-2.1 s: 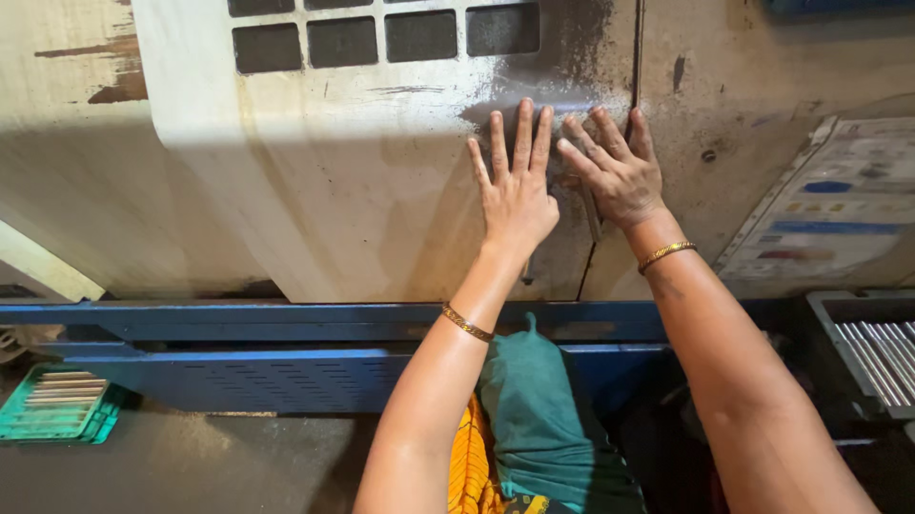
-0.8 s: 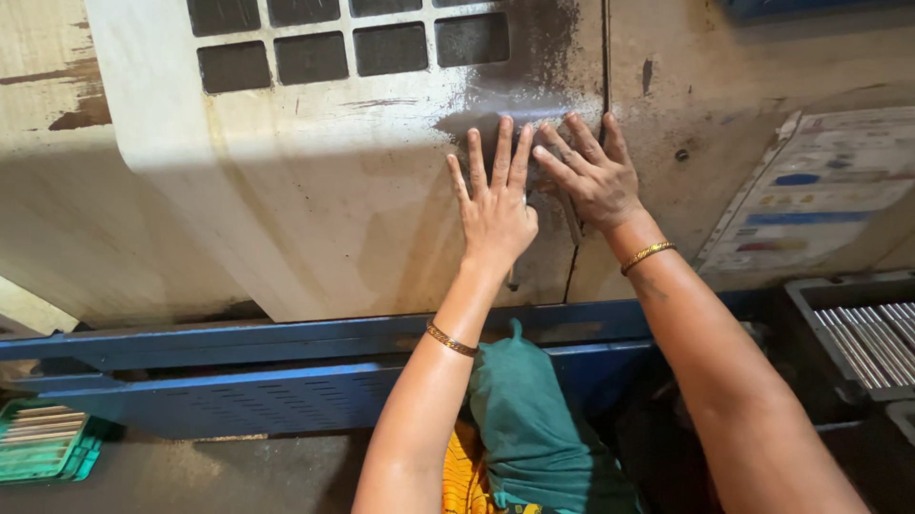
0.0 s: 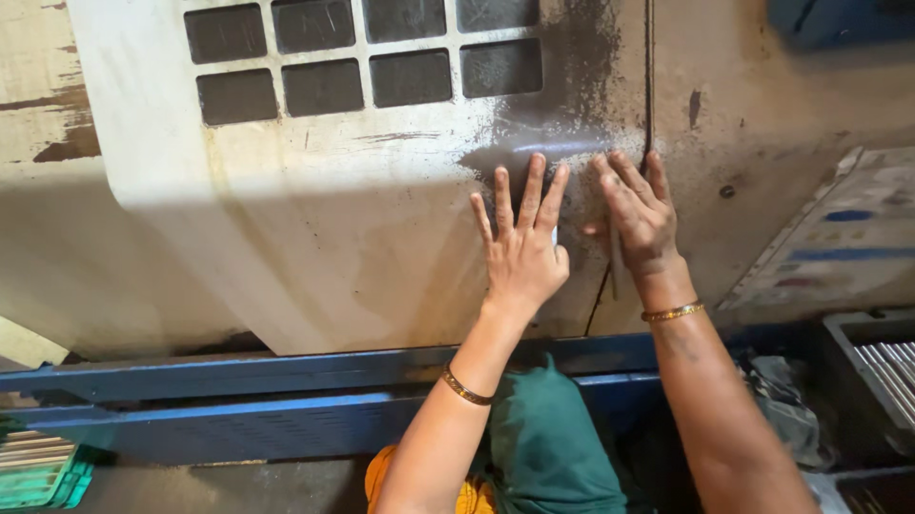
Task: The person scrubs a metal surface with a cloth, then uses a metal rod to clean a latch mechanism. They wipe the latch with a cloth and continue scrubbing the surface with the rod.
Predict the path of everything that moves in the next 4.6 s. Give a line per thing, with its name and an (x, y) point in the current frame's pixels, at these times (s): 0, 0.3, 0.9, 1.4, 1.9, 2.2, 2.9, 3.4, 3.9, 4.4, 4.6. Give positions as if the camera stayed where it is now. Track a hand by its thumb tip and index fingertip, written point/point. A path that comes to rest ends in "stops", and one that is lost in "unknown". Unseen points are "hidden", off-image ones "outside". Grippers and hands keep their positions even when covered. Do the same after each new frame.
dull grey metal rod: (615, 257) (626, 236) (622, 249) (624, 249) (622, 250) (620, 252) stops
left hand: (548, 241)/(563, 169) (559, 243)/(566, 171) (566, 244)/(559, 178) (558, 248)/(554, 189) (559, 247)/(554, 190) stops
right hand: (580, 222)/(604, 173) (615, 199)/(649, 152) (617, 205)/(636, 178) (618, 207)/(636, 179) (617, 207)/(634, 178) (615, 208)/(633, 179) stops

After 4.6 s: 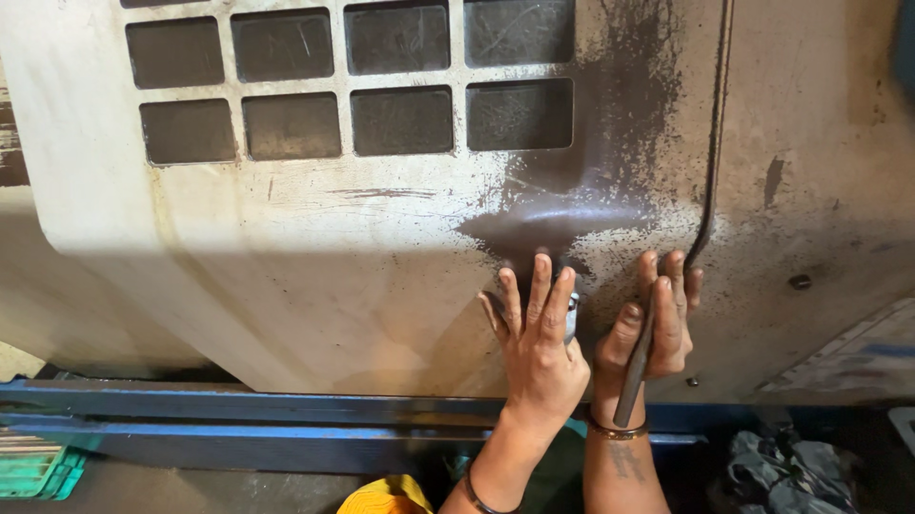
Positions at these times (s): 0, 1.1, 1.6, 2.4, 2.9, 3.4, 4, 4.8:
dull grey metal rod: (636, 363) (634, 363) (634, 363) (632, 363) (635, 366) (635, 366) (627, 365) (585, 374)
right hand: (636, 306)/(664, 272) (637, 307)/(663, 275) (637, 305)/(661, 273) (635, 308)/(661, 273) (635, 308)/(659, 274) (634, 307)/(659, 274) (627, 308)/(652, 277) (579, 309)/(590, 277)

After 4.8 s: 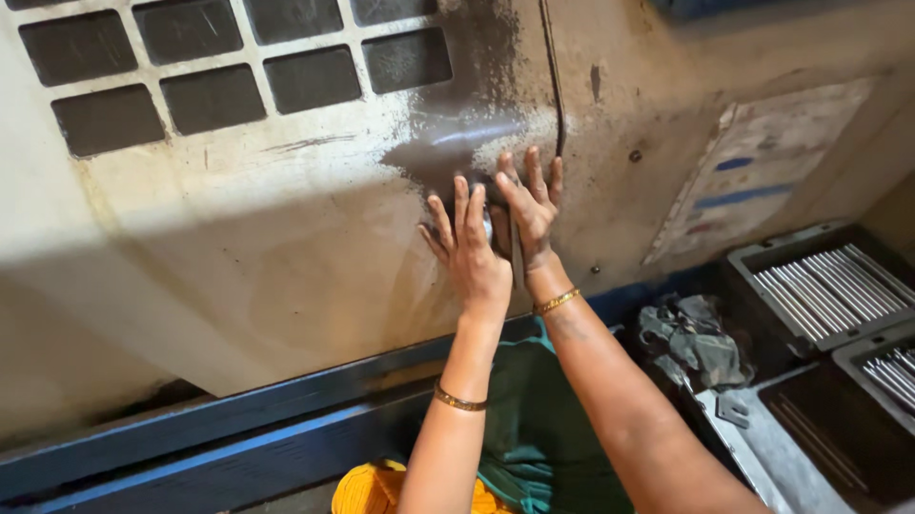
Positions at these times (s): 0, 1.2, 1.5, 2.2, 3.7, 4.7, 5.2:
left hand: (489, 223)/(478, 190) (487, 234)/(478, 196) (485, 231)/(476, 194) (482, 239)/(473, 198) (509, 246)/(474, 203) (513, 248)/(467, 211) (512, 246)/(479, 208)
right hand: (498, 201)/(498, 174) (498, 201)/(500, 180) (496, 202)/(498, 179) (497, 207)/(495, 182) (483, 213)/(480, 212) stops

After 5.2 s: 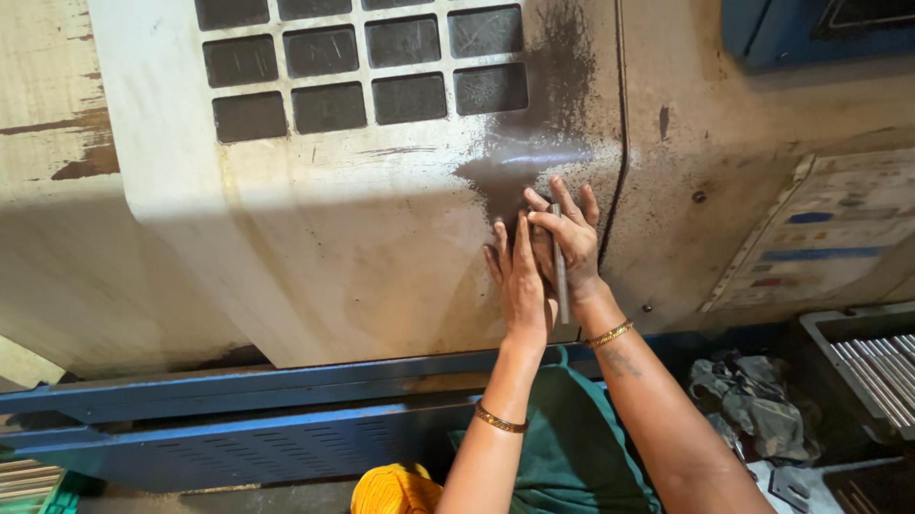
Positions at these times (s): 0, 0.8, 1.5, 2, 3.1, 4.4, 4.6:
white sliding machine door with grid window: (395, 173) (395, 173) (395, 173) (395, 173) (395, 173) (366, 172) (353, 174)
dull grey metal rod: (559, 264) (560, 265) (559, 265) (556, 267) (548, 273) (567, 277) (643, 228)
left hand: (558, 259)/(533, 220) (560, 257)/(524, 219) (558, 258)/(522, 220) (555, 257)/(522, 221) (546, 261)/(531, 224) (475, 267)/(460, 226) (452, 278)/(440, 227)
right hand: (537, 218)/(533, 220) (538, 218)/(534, 219) (540, 218)/(536, 218) (536, 224)/(533, 220) (534, 228)/(530, 219) (526, 257)/(522, 221) (598, 202)/(574, 194)

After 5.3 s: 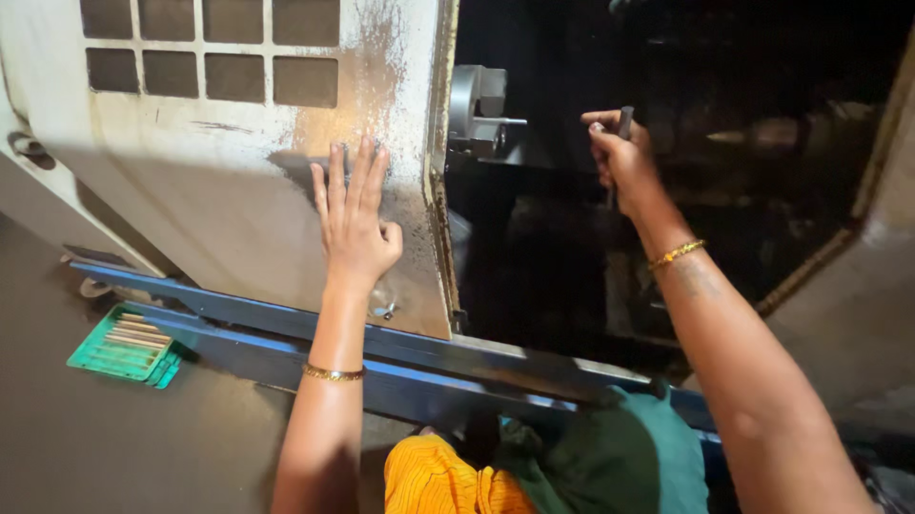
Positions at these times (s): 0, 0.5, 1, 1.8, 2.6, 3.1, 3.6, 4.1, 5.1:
white sliding machine door with grid window: (229, 148) (233, 141) (233, 141) (233, 141) (233, 141) (233, 141) (233, 141) (233, 141) (280, 156)
dull grey metal rod: (619, 154) (537, 159) (560, 148) (531, 113) (523, 114) (529, 113) (530, 117) (531, 118) (516, 118)
shiny machined metal rod: (500, 121) (516, 113) (585, 119) (578, 131) (525, 134) (521, 137) (522, 141) (523, 144) hidden
left hand: (376, 220)/(383, 149) (387, 219)/(390, 152) (384, 217)/(391, 151) (393, 216)/(398, 152) (390, 214)/(399, 150) (389, 214)/(397, 147) (382, 219)/(389, 157) (369, 217)/(387, 159) (348, 226)/(360, 157)
right hand: (592, 129)/(585, 122) (545, 119)/(538, 109) (629, 116)/(591, 115) (560, 114)/(575, 118) (506, 132)/(555, 113) (501, 137)/(553, 107) (499, 141)/(555, 106) (498, 147)/(552, 106) unknown

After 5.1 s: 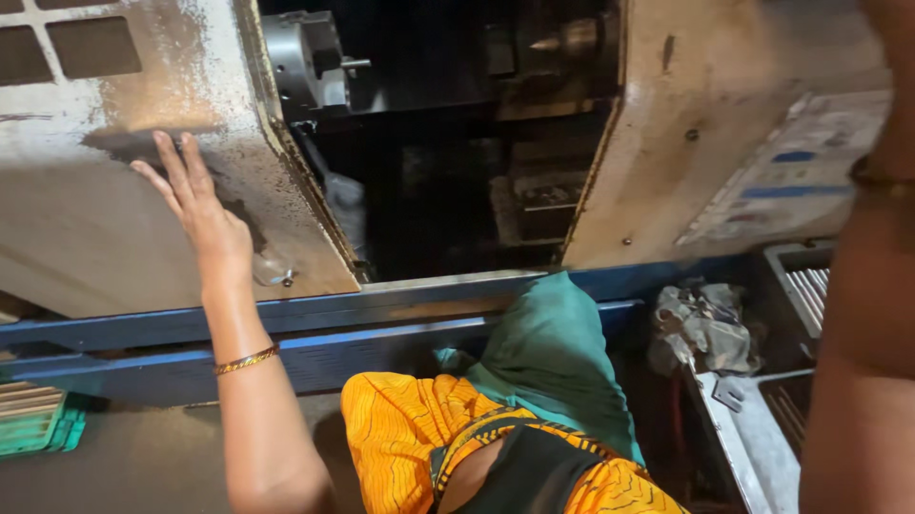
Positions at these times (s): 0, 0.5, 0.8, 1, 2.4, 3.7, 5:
white sliding machine door with grid window: (93, 150) (122, 149) (154, 144) (211, 142) (308, 159) stops
shiny machined metal rod: hidden hidden hidden hidden (379, 273) (395, 290) (667, 396)
left hand: (207, 213)/(192, 133) (267, 218)/(256, 142) (310, 209)/(307, 130) (350, 207)/(361, 142) (389, 285)/(375, 252) (383, 298)/(382, 281) (656, 395)/(662, 387)

